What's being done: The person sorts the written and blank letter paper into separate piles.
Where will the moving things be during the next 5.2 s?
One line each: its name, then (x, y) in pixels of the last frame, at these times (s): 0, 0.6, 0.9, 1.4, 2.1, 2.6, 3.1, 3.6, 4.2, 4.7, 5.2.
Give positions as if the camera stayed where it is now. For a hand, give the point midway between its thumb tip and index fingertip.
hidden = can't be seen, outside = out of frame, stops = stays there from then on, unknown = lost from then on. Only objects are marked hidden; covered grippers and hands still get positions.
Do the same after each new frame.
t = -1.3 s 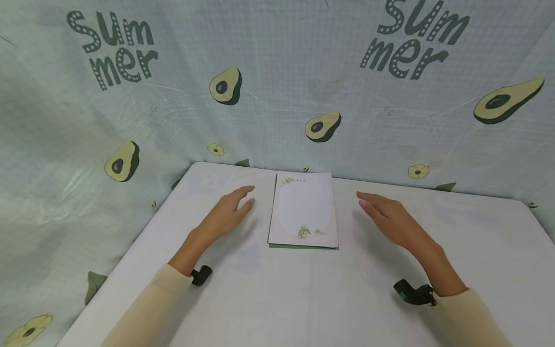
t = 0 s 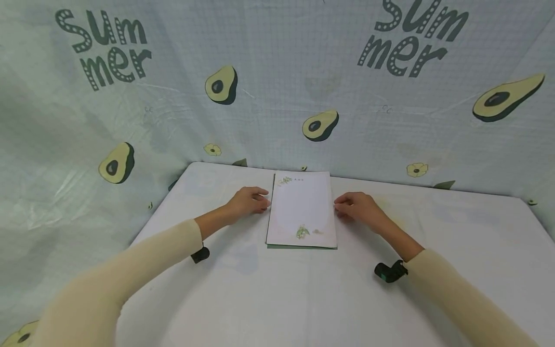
pale pink letter paper with floral corners: (302, 208) (302, 208) (302, 208) (301, 207) (306, 196) (309, 196) (314, 195) (328, 197) (347, 198) (367, 197) (383, 199)
left hand: (265, 199) (269, 201) (269, 200) (269, 197) (273, 187) (273, 188) (278, 187) (291, 187) (308, 186) (327, 184) (342, 186)
right hand: (332, 205) (329, 203) (328, 203) (327, 199) (330, 189) (335, 190) (343, 190) (358, 191) (379, 188) (401, 190) (418, 194)

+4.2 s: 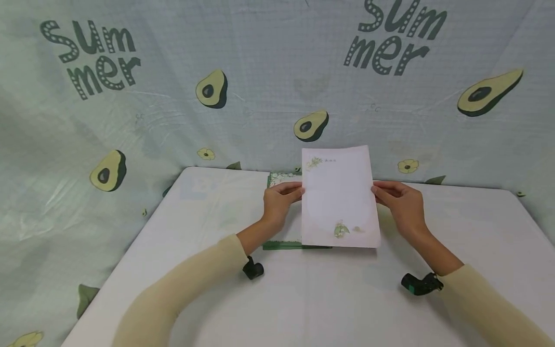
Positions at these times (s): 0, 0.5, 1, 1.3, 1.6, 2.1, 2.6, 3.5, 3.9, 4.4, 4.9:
pale pink letter paper with floral corners: (338, 197) (359, 195) (374, 197) (382, 201) (387, 200) (387, 206) (387, 210) (385, 211) stops
left hand: (301, 187) (319, 183) (334, 185) (342, 189) (345, 189) (349, 191) (351, 194) (340, 192) (341, 194) (337, 186) (306, 177)
right hand: (370, 186) (392, 186) (408, 190) (417, 193) (421, 193) (417, 198) (413, 204) (413, 208) (412, 208) (413, 209) (370, 205)

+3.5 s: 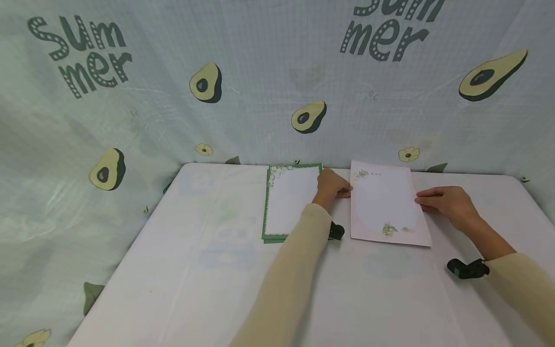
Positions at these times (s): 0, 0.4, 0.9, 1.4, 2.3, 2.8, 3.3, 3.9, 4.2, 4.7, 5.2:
left hand: (340, 184) (341, 186) (337, 178) (305, 170) (260, 191) (262, 198) stops
right hand: (413, 198) (413, 198) (414, 199) (370, 196) (322, 196) (321, 198) (323, 198) (321, 196) stops

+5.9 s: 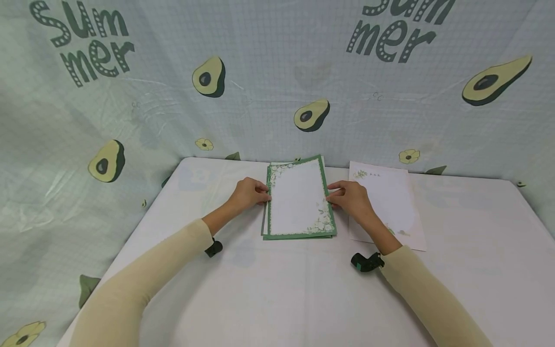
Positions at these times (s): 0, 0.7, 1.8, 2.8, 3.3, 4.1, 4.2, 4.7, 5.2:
green-bordered letter paper: (298, 198) (299, 199) (298, 197) (296, 198) (294, 197) (284, 195) (283, 195) (272, 197) (258, 195)
left hand: (266, 195) (266, 195) (265, 194) (266, 189) (264, 188) (252, 186) (250, 186) (241, 187) (226, 187)
right hand: (324, 193) (324, 194) (322, 191) (321, 194) (318, 192) (309, 190) (307, 190) (297, 192) (282, 189)

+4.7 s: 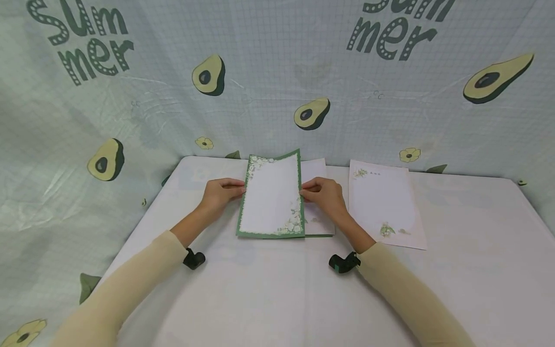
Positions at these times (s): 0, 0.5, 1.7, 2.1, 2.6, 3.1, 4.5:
green-bordered letter paper: (272, 196) (258, 194) (235, 193) stops
left hand: (241, 186) (226, 186) (204, 185) (203, 187) (202, 190) (220, 187) (265, 193)
right hand: (297, 190) (282, 188) (257, 189) (256, 190) (257, 188) (282, 182) (333, 192)

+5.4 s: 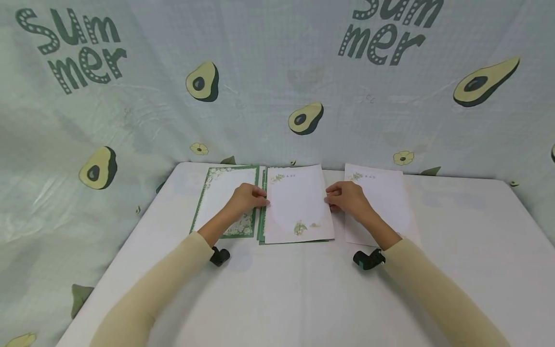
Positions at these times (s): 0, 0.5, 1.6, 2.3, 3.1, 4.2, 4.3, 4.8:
pale pink letter paper with floral corners: (297, 203) (295, 203) (291, 203) (297, 201) (305, 196) (315, 193) (318, 193) (326, 192)
left hand: (264, 198) (265, 195) (262, 195) (267, 194) (274, 188) (282, 185) (284, 186) (293, 184)
right hand: (323, 196) (320, 195) (313, 195) (319, 194) (329, 190) (342, 188) (344, 188) (352, 187)

